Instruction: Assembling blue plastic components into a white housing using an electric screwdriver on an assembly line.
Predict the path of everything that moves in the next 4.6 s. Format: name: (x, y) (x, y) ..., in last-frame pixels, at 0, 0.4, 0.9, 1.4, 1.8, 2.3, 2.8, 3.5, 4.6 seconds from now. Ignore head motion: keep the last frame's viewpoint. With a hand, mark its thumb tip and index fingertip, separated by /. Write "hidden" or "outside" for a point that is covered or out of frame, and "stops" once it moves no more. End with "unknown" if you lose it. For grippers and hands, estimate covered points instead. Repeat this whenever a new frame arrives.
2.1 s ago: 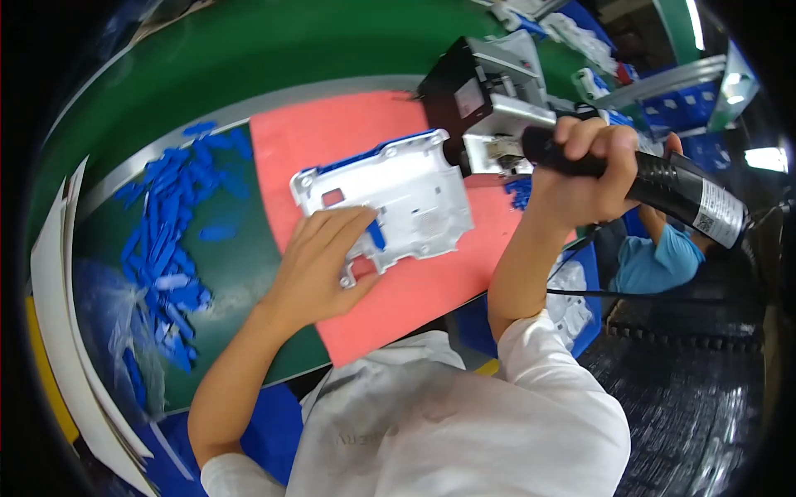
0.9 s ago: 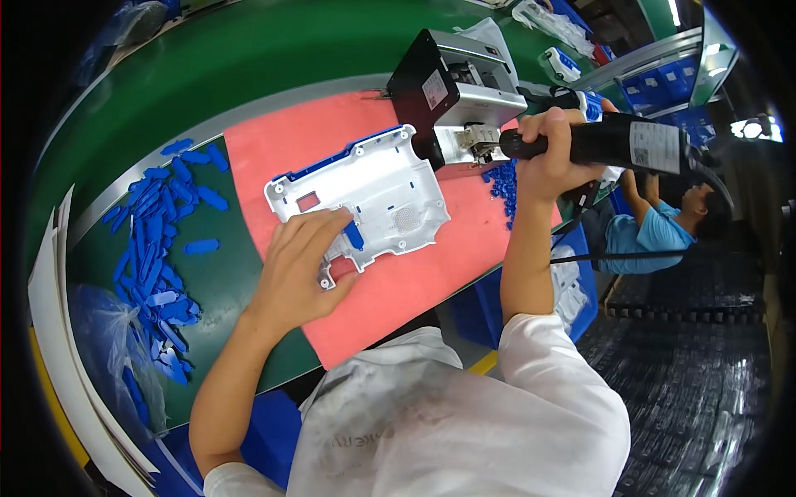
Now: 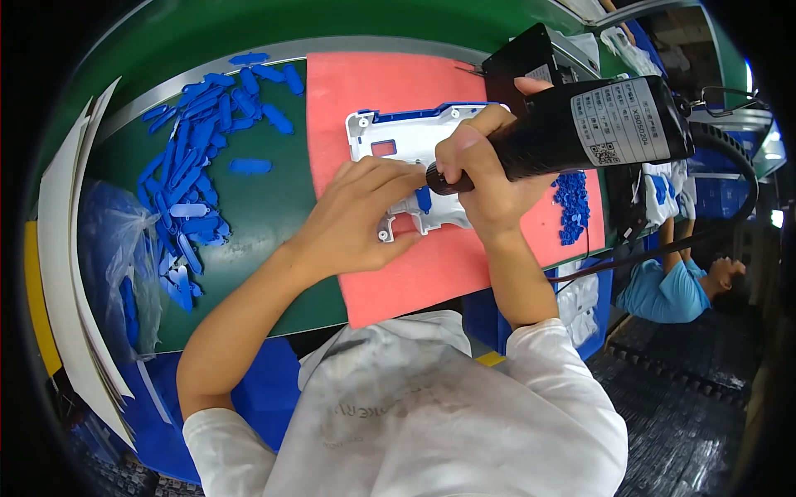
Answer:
black electric screwdriver: (560, 134) (551, 139) (544, 178) (648, 196) (663, 162) (593, 192) (558, 202) (684, 150) (624, 211)
left hand: (408, 231)/(422, 180) (407, 230)/(419, 179) (405, 232)/(420, 181) (403, 232)/(419, 186) (404, 241)/(414, 194) (409, 237)/(426, 192) (413, 239)/(422, 210) (402, 239)/(424, 188) (411, 235)/(428, 191)
right hand: (456, 132)/(514, 73) (451, 135)/(507, 78) (438, 161)/(483, 121) (614, 160)/(668, 137) (629, 129)/(665, 125) (499, 172)/(575, 119) (457, 183)/(518, 133) (663, 103)/(693, 119) (541, 176)/(604, 129)

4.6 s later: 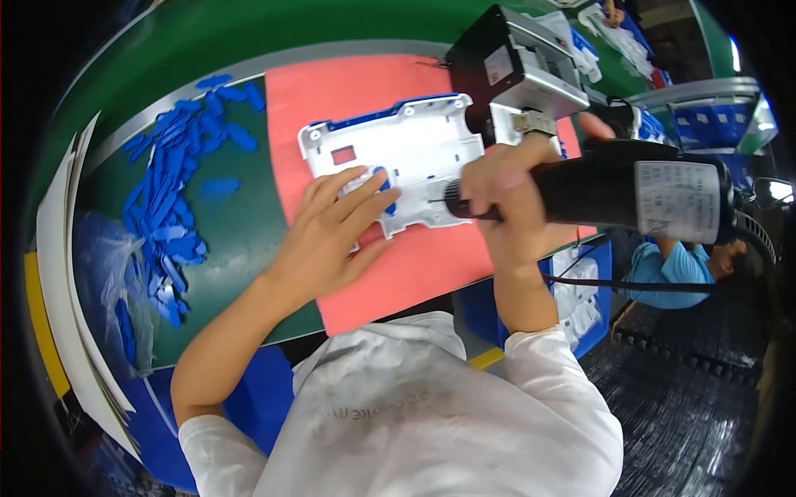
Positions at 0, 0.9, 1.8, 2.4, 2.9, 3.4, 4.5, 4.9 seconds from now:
black electric screwdriver: (595, 193) (512, 217) (499, 215) (641, 243) (591, 204) (564, 163) (575, 102) (575, 102)
white housing with blue trim: (396, 164) (385, 165) (391, 162) (402, 159) (365, 31) outside outside (227, 2)
white housing with blue trim: (576, 46) (576, 46) (576, 46) (576, 46) (576, 46) (576, 46) outside (297, 172)
left hand: (380, 240)/(390, 194) (380, 242)/(389, 215) (382, 242)/(390, 213) (378, 228)/(379, 200) (316, 101)/(299, 98) (292, 35)/(285, 11) outside (306, 142)/(300, 117)
right hand: (492, 164)/(563, 105) (407, 208)/(448, 160) (409, 212)/(459, 159) (612, 245)/(666, 170) (498, 211)/(543, 158) (464, 179)/(493, 134) (505, 225)/(576, 196) (360, 252)/(351, 239)

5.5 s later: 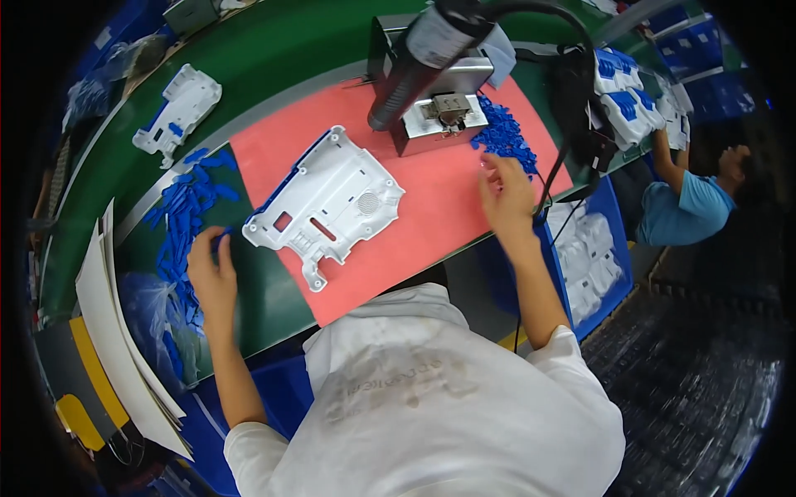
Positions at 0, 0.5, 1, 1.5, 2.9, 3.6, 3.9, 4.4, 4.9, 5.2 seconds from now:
black electric screwdriver: (420, 60) (420, 60) (420, 60) (420, 60) (420, 60) (588, 92) (563, 101) (446, 114) (444, 104) (447, 111)
white housing with blue trim: (327, 205) (327, 205) (327, 205) (327, 205) (331, 202) (335, 180) (340, 180) stops
flat blue plastic strip: (220, 239) (264, 231) (283, 233) (265, 254) (323, 219) (326, 206) (328, 206) (333, 199) stops
small blue plastic button: hidden hidden (485, 154) (316, 218) hidden hidden hidden hidden hidden hidden
left hand: (221, 239)/(219, 233) (270, 231)/(266, 226) (289, 235)/(280, 228) (271, 253)/(263, 245) (334, 274)/(328, 231) (321, 247)/(330, 212) (321, 245)/(328, 216) (332, 239)/(331, 211) stops
right hand: (482, 172)/(483, 158) (486, 163)/(484, 153) (492, 166)/(485, 156) (330, 219)/(319, 212) (337, 197)/(337, 179) (508, 54)/(555, 28) (464, 91)/(507, 52) (314, 142)/(335, 83) (306, 139)/(323, 86) (306, 148)/(312, 106)

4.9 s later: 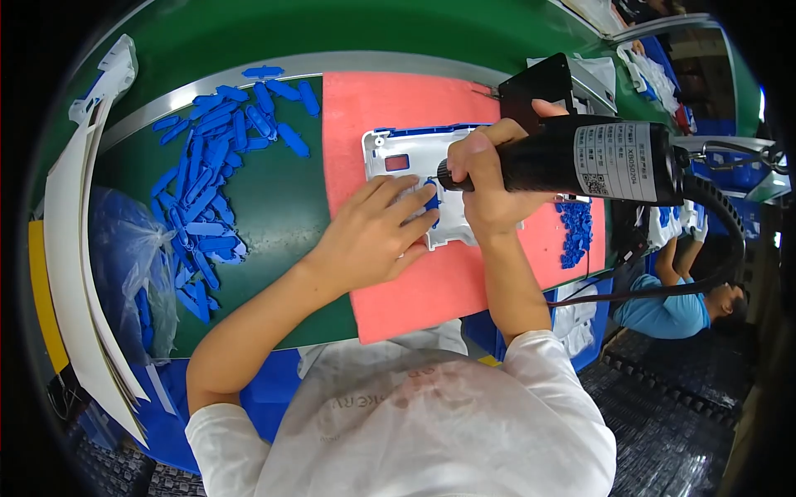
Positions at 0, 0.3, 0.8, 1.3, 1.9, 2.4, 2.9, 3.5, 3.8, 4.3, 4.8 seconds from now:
black electric screwdriver: (560, 159) (555, 166) (554, 175) (673, 216) (610, 212) (572, 191) (622, 228) (700, 243) (666, 220) (677, 246) (662, 204)
left hand: (418, 248)/(428, 217) (416, 251)/(428, 219) (412, 251)/(428, 222) (400, 242)/(421, 210) (410, 241)/(427, 208) (413, 245)/(425, 214) (411, 242)/(431, 212) (405, 243)/(424, 212) stops
right hand: (472, 136)/(537, 102) (460, 143)/(517, 113) (466, 149)/(532, 117) (638, 171)/(674, 169) (526, 171)/(604, 138) (481, 163)/(548, 123) (603, 193)/(610, 194) (692, 202)/(725, 213) (637, 178)/(675, 176) (651, 198)/(692, 199) (624, 168)/(661, 162)

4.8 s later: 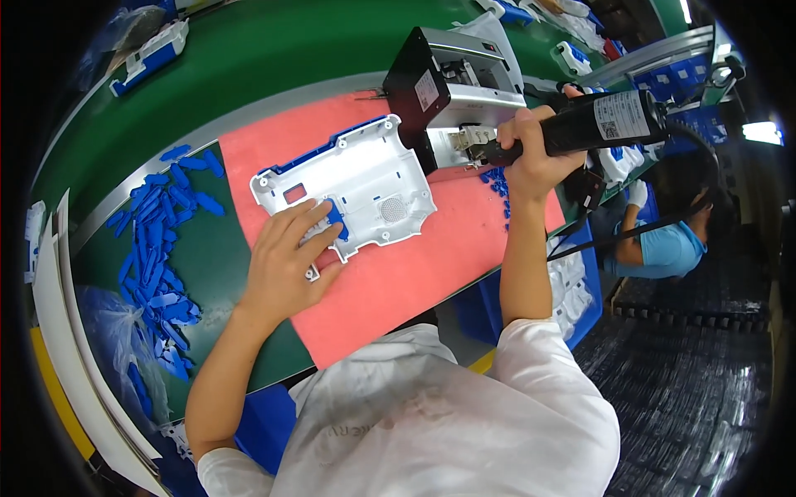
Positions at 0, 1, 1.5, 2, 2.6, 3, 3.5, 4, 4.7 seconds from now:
black electric screwdriver: (572, 128) (438, 154) (439, 164) (435, 163) (444, 174) (564, 174) (576, 134) (438, 140) (424, 176)
left hand: (331, 264)/(334, 232) (339, 263)/(339, 230) (341, 263)/(339, 232) (341, 264)/(341, 230) (341, 264)/(342, 231) (333, 265)/(338, 232) (329, 263)/(332, 231) (337, 261)/(335, 209) (339, 262)/(330, 214)
right hand: (520, 110)/(562, 87) (349, 166)/(396, 102) (345, 172)/(394, 108) (348, 169)/(397, 108) (347, 191)/(379, 146) (494, 146)/(568, 110) (518, 114)/(562, 89) (343, 166)/(390, 91) (334, 189)/(353, 143)

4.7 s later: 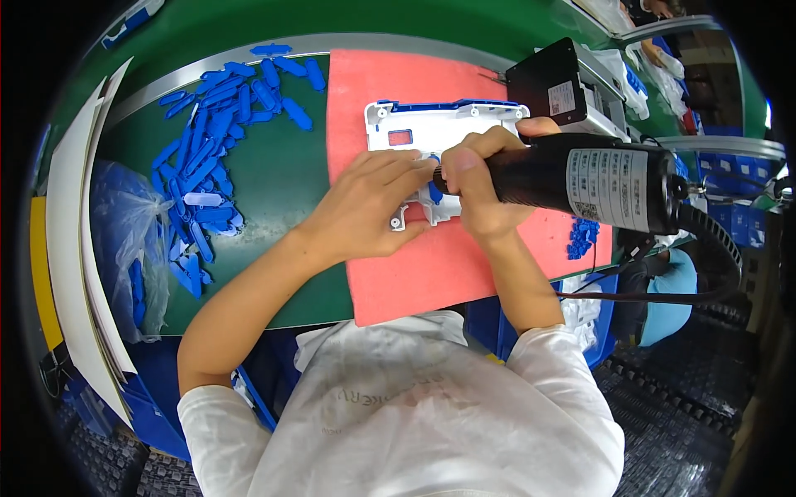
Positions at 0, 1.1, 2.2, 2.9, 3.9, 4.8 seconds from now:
black electric screwdriver: (560, 179) (671, 200) (564, 193) (560, 193) (628, 241) (620, 198)
white housing with blue trim: (442, 159) (475, 157) (447, 159) (459, 143) (458, 17) outside
flat blue plastic strip: (435, 181) (436, 179) (435, 178) (428, 179) hidden outside
left hand: (418, 223)/(430, 173) (409, 225)/(428, 180) (421, 228)/(434, 200) (408, 222)/(415, 195) (381, 36)/(377, 46) (152, 251)/(110, 233)
right hand: (459, 151)/(512, 118) (632, 162)/(666, 155) (464, 175)/(513, 137) (484, 197)/(498, 180) (580, 239)/(614, 192) (575, 200)/(594, 154)

